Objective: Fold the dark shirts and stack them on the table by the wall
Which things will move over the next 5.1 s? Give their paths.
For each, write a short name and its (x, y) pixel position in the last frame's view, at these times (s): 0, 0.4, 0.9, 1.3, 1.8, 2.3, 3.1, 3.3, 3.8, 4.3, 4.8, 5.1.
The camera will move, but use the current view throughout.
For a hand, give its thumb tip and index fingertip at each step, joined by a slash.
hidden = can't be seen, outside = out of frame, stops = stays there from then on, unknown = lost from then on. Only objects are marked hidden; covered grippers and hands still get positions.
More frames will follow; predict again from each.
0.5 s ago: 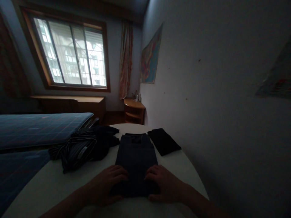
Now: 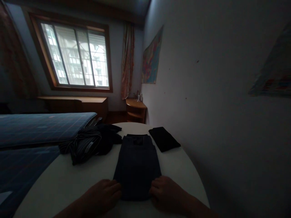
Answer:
dark navy trousers: (137, 167) (137, 173) (137, 183) (137, 183) (137, 181) (136, 180) (136, 182) stops

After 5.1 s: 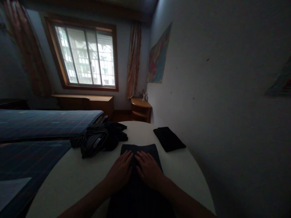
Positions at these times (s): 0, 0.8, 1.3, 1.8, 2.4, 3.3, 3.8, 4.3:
dark navy trousers: (140, 180) (140, 177) (140, 180) (141, 180) (140, 176) (140, 177) (140, 187) (141, 188)
left hand: (130, 167)/(133, 155) (139, 160)/(139, 151) (133, 168)/(136, 157) (125, 160)/(124, 149) (129, 152)/(130, 147) (128, 148)/(130, 145) (119, 185)/(128, 182) (117, 197)/(129, 198)
right hand: (136, 168)/(134, 157) (145, 158)/(147, 147) (138, 168)/(136, 157) (147, 169)/(145, 157) (149, 152)/(148, 147) (155, 148)/(152, 143) (168, 184)/(153, 174) (173, 202)/(155, 191)

